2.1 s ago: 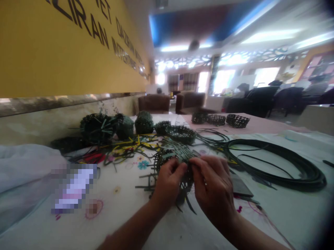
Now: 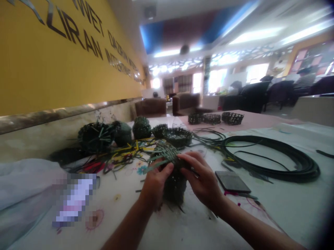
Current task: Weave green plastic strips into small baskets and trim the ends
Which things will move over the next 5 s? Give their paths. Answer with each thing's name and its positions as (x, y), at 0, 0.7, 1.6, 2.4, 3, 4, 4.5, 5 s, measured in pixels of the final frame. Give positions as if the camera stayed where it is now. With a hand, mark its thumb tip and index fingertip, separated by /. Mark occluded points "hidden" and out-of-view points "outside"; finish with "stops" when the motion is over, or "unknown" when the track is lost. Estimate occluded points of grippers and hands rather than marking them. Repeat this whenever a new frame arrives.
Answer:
left hand: (174, 163)/(175, 157) (175, 165)/(170, 164) (174, 165)/(176, 163) (177, 167)/(179, 163) (176, 166)/(171, 164) (180, 162)/(181, 158) (181, 165)/(182, 165) (180, 164)/(180, 165)
right hand: (184, 167)/(178, 157) (185, 166)/(181, 155) (187, 165)/(181, 156) (189, 164)/(184, 156) (186, 164)/(184, 156) (187, 163)/(186, 153) stops

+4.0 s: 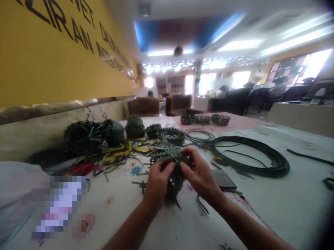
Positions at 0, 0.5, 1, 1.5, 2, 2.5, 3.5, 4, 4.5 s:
partly woven green basket: (170, 165) (169, 167) (169, 164) (167, 165) (167, 165) (166, 165) (167, 163) (168, 165) (175, 161)
left hand: (176, 163)/(176, 158) (177, 165)/(177, 165) (175, 164)/(175, 166) (174, 168)/(172, 168) (176, 169)/(176, 170) (174, 166)/(176, 163) (179, 167)/(180, 166) (179, 168)/(179, 165) (175, 167)/(176, 161)
right hand: (182, 163)/(181, 154) (182, 165)/(180, 155) (182, 164)/(180, 154) (180, 167)/(178, 156) (183, 169)/(180, 156) (184, 166)/(179, 157) (186, 167)/(182, 159) (185, 167)/(182, 161) (194, 152)/(191, 152)

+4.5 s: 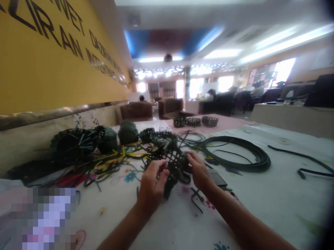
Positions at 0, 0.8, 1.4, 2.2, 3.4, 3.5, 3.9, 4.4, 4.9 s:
partly woven green basket: (168, 164) (155, 167) (154, 164) (150, 166) (148, 165) stops
left hand: (168, 170)/(169, 164) (166, 187)/(167, 178) (144, 169)/(148, 172) (157, 173)/(160, 162) (155, 172)/(158, 174) stops
right hand: (186, 154)/(183, 154) (176, 169)/(171, 168) (172, 175)/(167, 175) (168, 175)/(163, 177) (165, 172)/(160, 176) (165, 173)/(161, 177) (163, 172)/(162, 175) stops

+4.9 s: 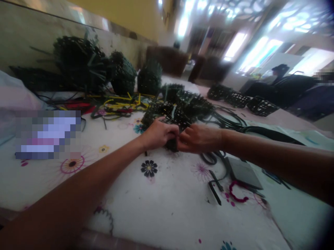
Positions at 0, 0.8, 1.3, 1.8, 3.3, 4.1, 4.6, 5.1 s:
partly woven green basket: (166, 122) (164, 122) (166, 122) (166, 122) (165, 123) (172, 121) stops
left hand: (174, 135)/(176, 138) (175, 134)/(176, 138) (173, 134)/(177, 138) (174, 134)/(177, 138) (174, 133)/(178, 137) (180, 139)/(178, 140) (182, 137)/(180, 137) (177, 138)/(181, 139)
right hand: (182, 140)/(181, 142) (179, 140)/(176, 141) (183, 139)/(178, 141) (182, 139)/(177, 141) (183, 136)/(177, 136) (189, 139)/(187, 145) (189, 135)/(185, 141) (190, 139)/(183, 140)

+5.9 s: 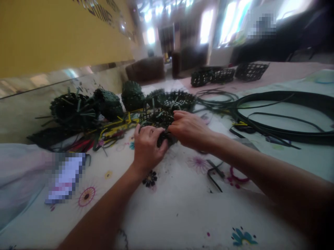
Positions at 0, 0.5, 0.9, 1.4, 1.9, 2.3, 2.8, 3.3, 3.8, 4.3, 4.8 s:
partly woven green basket: (157, 124) (151, 125) (154, 120) (155, 119) (154, 117) (158, 120) (160, 122) (161, 120) (162, 119) (164, 121) (164, 123)
left hand: (165, 139)/(164, 132) (154, 133)/(158, 128) (151, 131)/(154, 126) (157, 135)/(161, 134) (159, 134)/(167, 132) (159, 139)/(166, 132) (162, 143)/(168, 135) (162, 139)/(165, 131) (161, 139)/(165, 138) (164, 141)/(167, 139) (166, 144)/(170, 146)
right hand: (176, 130)/(177, 137) (170, 132)/(167, 137) (161, 130)/(163, 126) (163, 131)/(167, 117) (164, 128)/(167, 110) (167, 122)/(170, 116) (168, 122)/(171, 118) (170, 117)/(173, 116) (171, 117)/(173, 115) (170, 120)/(174, 118) (169, 123)/(174, 119)

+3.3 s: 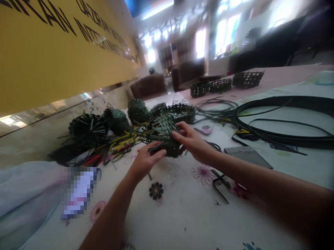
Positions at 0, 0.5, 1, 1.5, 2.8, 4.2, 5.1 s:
partly woven green basket: (163, 134) (164, 134) (166, 135) (166, 137) (164, 135) (162, 144) (161, 144)
left hand: (165, 152)/(168, 144) (165, 152)/(169, 150) (167, 154)/(170, 151) (170, 156)/(173, 158) (166, 149)/(162, 135) (161, 150)/(164, 142) (155, 148)/(161, 142)
right hand: (170, 132)/(174, 130) (172, 132)/(174, 129) (171, 134)/(174, 131) (171, 136)/(175, 133) (175, 131)/(177, 135) (183, 140)/(179, 132) (177, 142)/(171, 134)

